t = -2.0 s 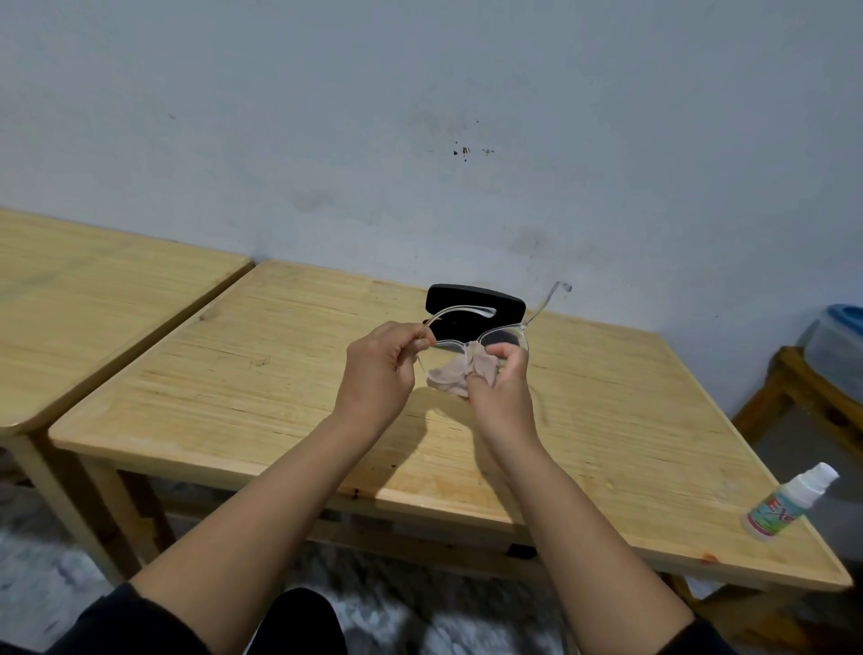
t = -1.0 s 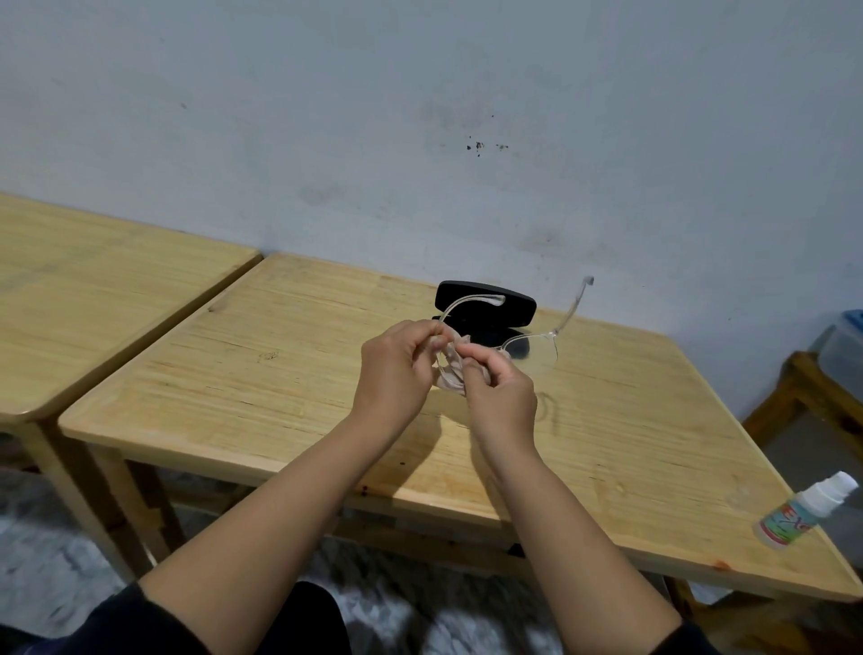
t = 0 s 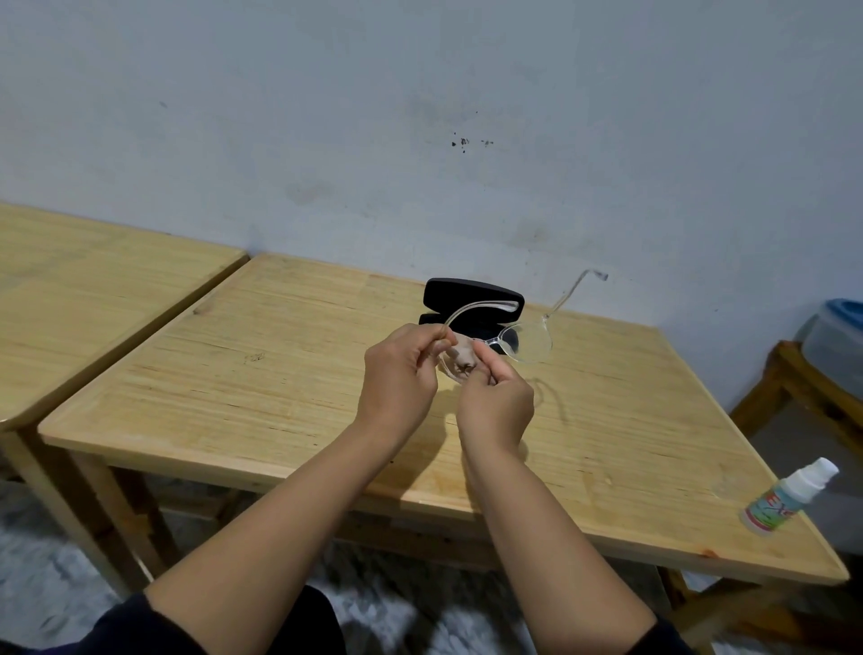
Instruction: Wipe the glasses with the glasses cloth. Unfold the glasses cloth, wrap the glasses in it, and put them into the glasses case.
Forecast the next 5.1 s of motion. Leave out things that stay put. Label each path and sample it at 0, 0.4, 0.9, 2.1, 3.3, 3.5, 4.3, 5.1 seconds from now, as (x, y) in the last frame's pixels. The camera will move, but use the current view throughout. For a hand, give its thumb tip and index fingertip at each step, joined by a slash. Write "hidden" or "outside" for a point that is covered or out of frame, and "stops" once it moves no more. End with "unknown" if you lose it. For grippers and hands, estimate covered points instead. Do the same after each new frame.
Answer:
clear-framed glasses: (494, 340) (494, 340) (494, 335) (471, 317) (260, 350) (262, 354) stops
beige glasses cloth: (461, 357) (447, 367) (462, 351) (446, 343) (395, 408) (401, 404) (448, 384) (467, 383)
left hand: (433, 342)/(451, 341) (427, 338)/(446, 336) (435, 344)/(455, 343) (410, 339)/(433, 333) (197, 388)/(221, 353) (199, 385)/(221, 340) (431, 384)/(433, 357) (467, 347)/(452, 359)
right hand: (487, 364)/(477, 336) (466, 362)/(442, 351) (470, 351)/(473, 339) (441, 344)/(441, 327) (407, 409)/(397, 393) (411, 403)/(403, 387) (460, 383)/(454, 368) (477, 363)/(478, 353)

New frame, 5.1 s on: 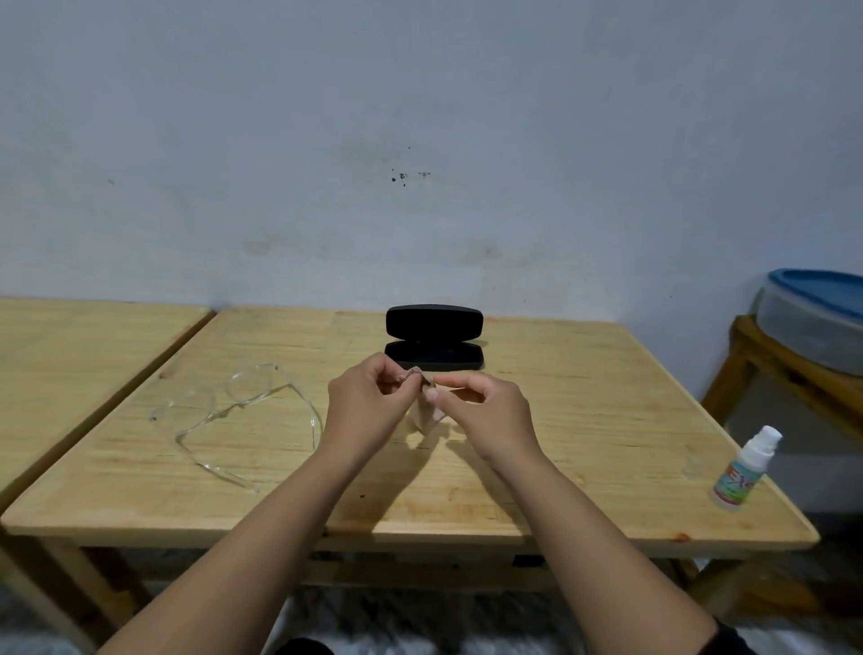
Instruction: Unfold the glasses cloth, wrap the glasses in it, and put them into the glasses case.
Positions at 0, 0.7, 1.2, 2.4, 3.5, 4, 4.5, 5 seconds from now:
beige glasses cloth: (425, 405) (460, 381) (453, 402) (471, 359) (460, 446) (454, 444) (439, 438) (439, 438)
left hand: (420, 371)/(408, 384) (446, 353)/(437, 362) (412, 336)/(423, 337) (415, 302)/(423, 300) (421, 435)/(424, 425) (419, 402)/(414, 408) (303, 396)/(310, 384) (173, 459)/(191, 425)
right hand: (429, 385)/(430, 375) (484, 339)/(481, 345) (473, 367)/(473, 353) (525, 306)/(522, 301) (518, 434)/(511, 422) (489, 400)/(484, 399) (400, 379)/(386, 369) (315, 395)/(293, 379)

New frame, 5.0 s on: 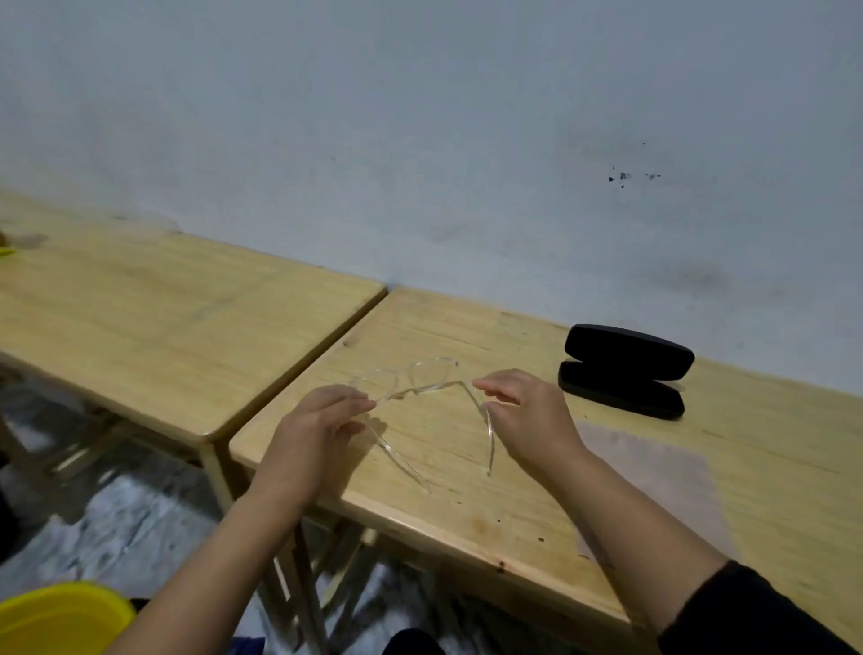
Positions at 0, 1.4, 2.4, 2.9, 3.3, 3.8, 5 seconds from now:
clear-framed glasses: (409, 390) (662, 491) (670, 464) stops
beige glasses cloth: (654, 486) (654, 486) (675, 526) (669, 515) (666, 487) stops
left hand: (357, 434)/(378, 406) (604, 438)/(620, 433) (587, 532)/(596, 503) (606, 530)/(607, 522) (609, 451)/(595, 447) (578, 412)/(573, 404) (567, 422)/(600, 429)
right hand: (491, 404)/(471, 382) (770, 472)/(767, 457) (746, 586)/(739, 549) (734, 561)/(725, 550) (743, 483)/(739, 478) (731, 465)/(727, 455) (742, 474)/(714, 464)

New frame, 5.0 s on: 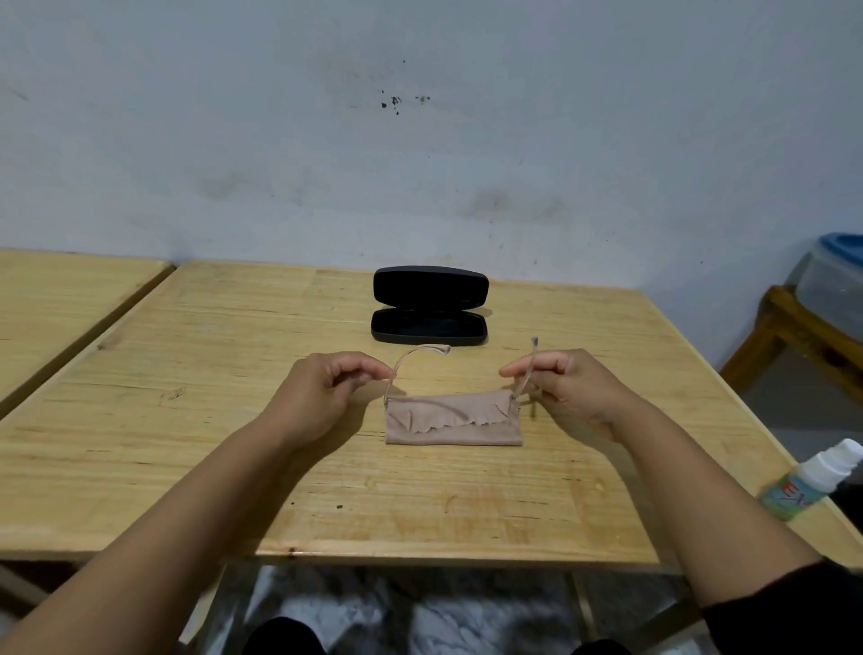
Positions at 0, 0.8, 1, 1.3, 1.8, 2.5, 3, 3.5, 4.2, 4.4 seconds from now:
clear-framed glasses: (454, 392) (454, 392) (454, 392) (454, 392) (454, 392) (445, 406) (454, 407) (447, 402) (428, 283) (425, 296)
beige glasses cloth: (453, 419) (456, 420) (455, 418) (456, 421) (450, 427) (450, 427) (456, 432) (451, 430) (430, 305) (427, 316)
left hand: (367, 374)/(396, 375) (418, 406)/(403, 415) (407, 405)/(402, 412) (395, 393)/(397, 407) (383, 391)/(374, 377) (384, 391)/(398, 369) (397, 425)/(427, 404) (396, 392)/(411, 391) (385, 283)/(399, 278) (379, 296)/(396, 294)
right hand: (527, 380)/(502, 378) (497, 399)/(504, 411) (508, 396)/(504, 411) (519, 390)/(510, 411) (537, 394)/(538, 382) (499, 400)/(491, 397) (507, 395)/(500, 391) (488, 405)/(490, 401) (466, 289)/(466, 286) (460, 300)/(458, 299)

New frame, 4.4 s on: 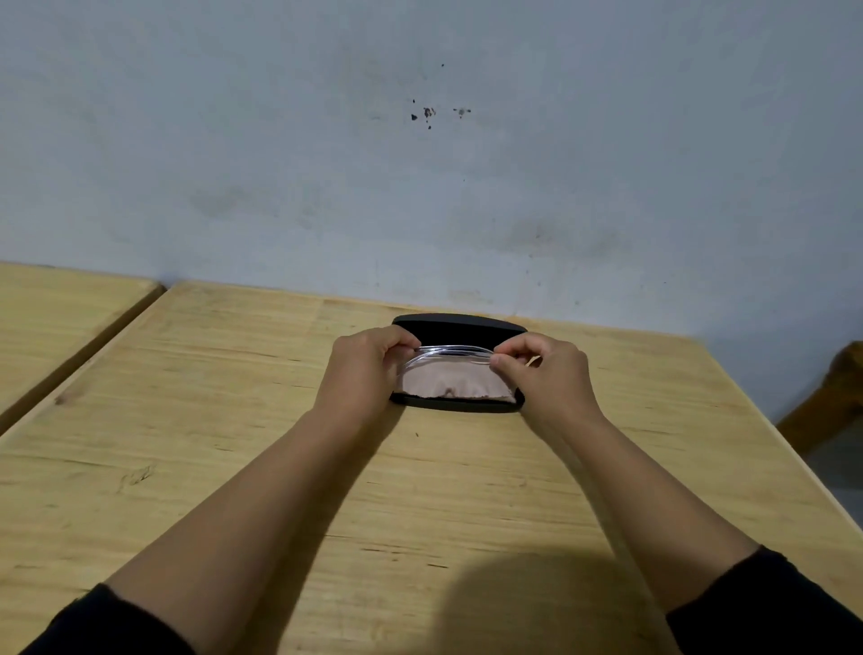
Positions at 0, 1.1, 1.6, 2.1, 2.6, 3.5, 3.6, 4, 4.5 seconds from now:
black glasses case: (458, 362) (457, 361) (458, 369) (458, 373) (457, 382) (453, 312) (453, 312) (462, 320) (462, 320)
left hand: (397, 349)/(418, 348) (399, 319)/(402, 327) (399, 338)/(403, 331) (393, 359)/(398, 344) (401, 380)/(393, 354) (406, 307)/(398, 289) (408, 306)/(399, 287) (433, 323)/(408, 301) (485, 309)/(446, 277)
right hand: (495, 357)/(493, 357) (525, 328)/(522, 329) (529, 348)/(524, 337) (525, 368)/(523, 355) (509, 400)/(527, 368) (497, 321)/(512, 303) (496, 320)/(511, 302) (499, 341)/(524, 302) (577, 336)/(605, 303)

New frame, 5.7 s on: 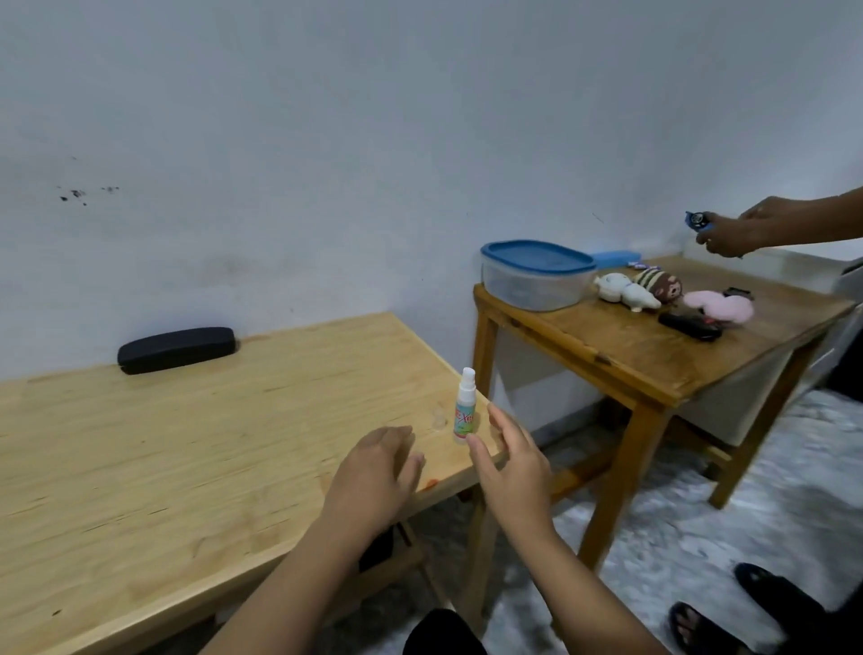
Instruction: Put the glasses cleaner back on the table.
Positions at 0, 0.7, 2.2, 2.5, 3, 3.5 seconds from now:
glasses cleaner spray bottle: (465, 405) (468, 405) (465, 412) (446, 394) (314, 326) (252, 317)
small clear bottle cap: (440, 419) (440, 411) (472, 378) (450, 361) (315, 296) (251, 292)
left hand: (423, 445)/(413, 416) (439, 399)/(440, 380) (416, 420)/(404, 401) (406, 416)/(398, 401) (229, 393)/(225, 395) (208, 379)/(192, 365)
right hand: (468, 434)/(487, 400) (465, 418)/(479, 374) (458, 414)/(466, 364) (439, 400)/(445, 344) (313, 337)/(320, 283) (255, 319)/(254, 280)

